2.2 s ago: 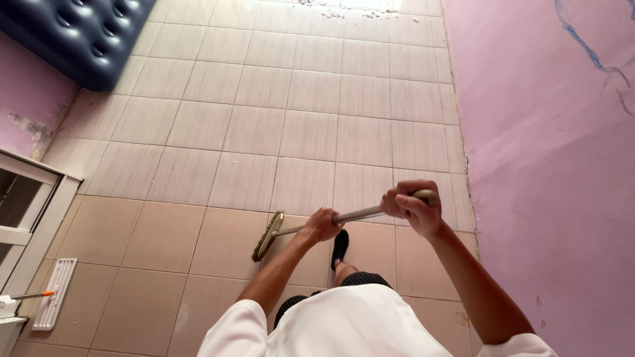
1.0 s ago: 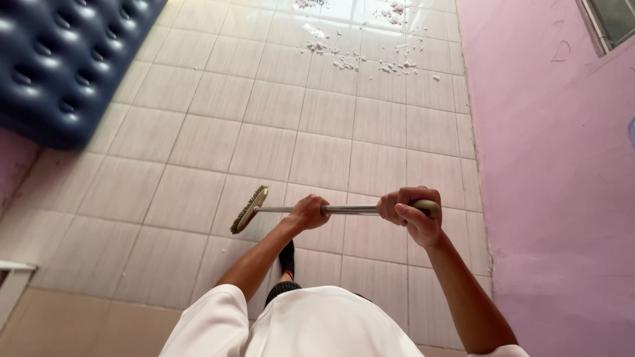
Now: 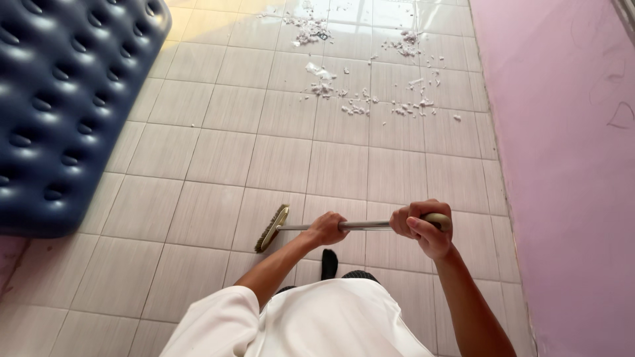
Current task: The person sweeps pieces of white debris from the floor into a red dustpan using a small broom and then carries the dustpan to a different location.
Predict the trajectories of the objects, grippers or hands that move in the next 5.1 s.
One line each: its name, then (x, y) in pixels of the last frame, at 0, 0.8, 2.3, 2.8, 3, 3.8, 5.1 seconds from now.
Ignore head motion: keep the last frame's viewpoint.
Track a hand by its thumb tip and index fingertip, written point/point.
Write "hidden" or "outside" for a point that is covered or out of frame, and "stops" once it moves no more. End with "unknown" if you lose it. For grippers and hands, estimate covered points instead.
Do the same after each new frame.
small broom with olive head and metal handle: (339, 226) (330, 130) (353, 12) (347, 6) (340, 9) (332, 16) (370, 55)
left hand: (345, 228)/(340, 237) (333, 152)/(331, 159) (361, 50)/(356, 54) (353, 48)/(350, 51) (345, 52)/(344, 54) (338, 57)/(337, 61) (380, 99)/(378, 104)
right hand: (410, 219)/(423, 233) (393, 94)/(396, 114) outside outside outside outside outside/(399, 12)

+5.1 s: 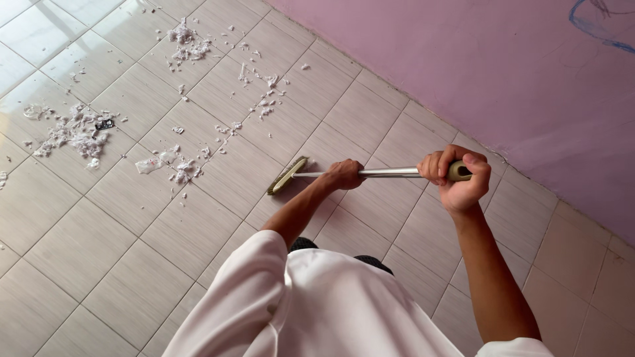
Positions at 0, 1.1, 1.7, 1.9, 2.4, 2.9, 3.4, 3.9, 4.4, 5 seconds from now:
small broom with olive head and metal handle: (357, 174) (275, 115) (275, 130) (282, 133) (345, 164) (424, 198) (380, 199) (331, 189) (324, 196) (363, 204)
left hand: (365, 176)/(362, 178) (288, 128)/(286, 127) (289, 145)/(286, 148) (293, 148)/(291, 149) (348, 173)/(346, 174) (422, 203)/(413, 205) (384, 208)/(369, 209) (330, 198)/(326, 201) (320, 202)/(318, 205) (351, 203)/(347, 207)
right hand: (466, 158)/(450, 175) (323, 90)/(316, 111) (313, 116)/(311, 133) (321, 122)/(320, 138) (424, 156)/(415, 174) (547, 190)/(526, 212) (519, 209)/(502, 220) (393, 189)/(390, 202) (373, 200)/(372, 216) (453, 212)/(442, 229)

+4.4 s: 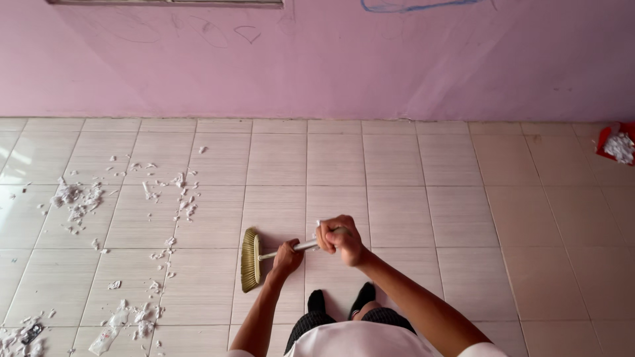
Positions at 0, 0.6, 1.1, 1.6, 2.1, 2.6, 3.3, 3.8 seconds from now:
small broom with olive head and metal handle: (296, 247) (331, 232) (414, 198) (460, 190) (387, 206) (366, 226) (441, 218) (543, 203)
left hand: (300, 247)/(300, 251) (326, 231)/(325, 235) (403, 198)/(400, 198) (449, 194)/(439, 196) (382, 209)/(373, 213) (367, 229)/(359, 232) (429, 222)/(426, 224) (525, 206)/(514, 212)
right hand: (327, 237)/(336, 248) (393, 203)/(396, 220) (503, 164)/(504, 182) (599, 156)/(590, 173) (486, 172)/(487, 187) (441, 207)/(446, 216) (552, 193)/(554, 205) outside

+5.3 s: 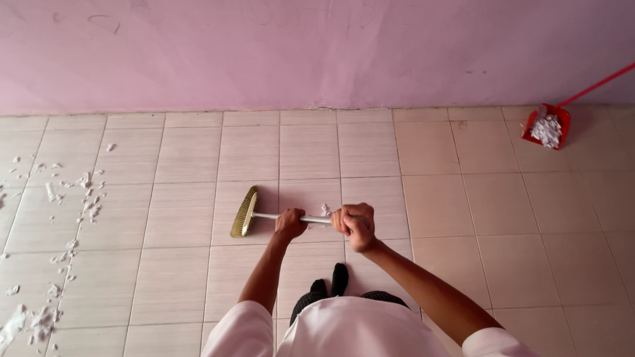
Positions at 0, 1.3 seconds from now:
small broom with olive head and metal handle: (301, 218) (449, 206)
left hand: (306, 218)/(304, 222) (440, 209)/(429, 210)
right hand: (346, 221)/(351, 231) (553, 186)/(558, 199)

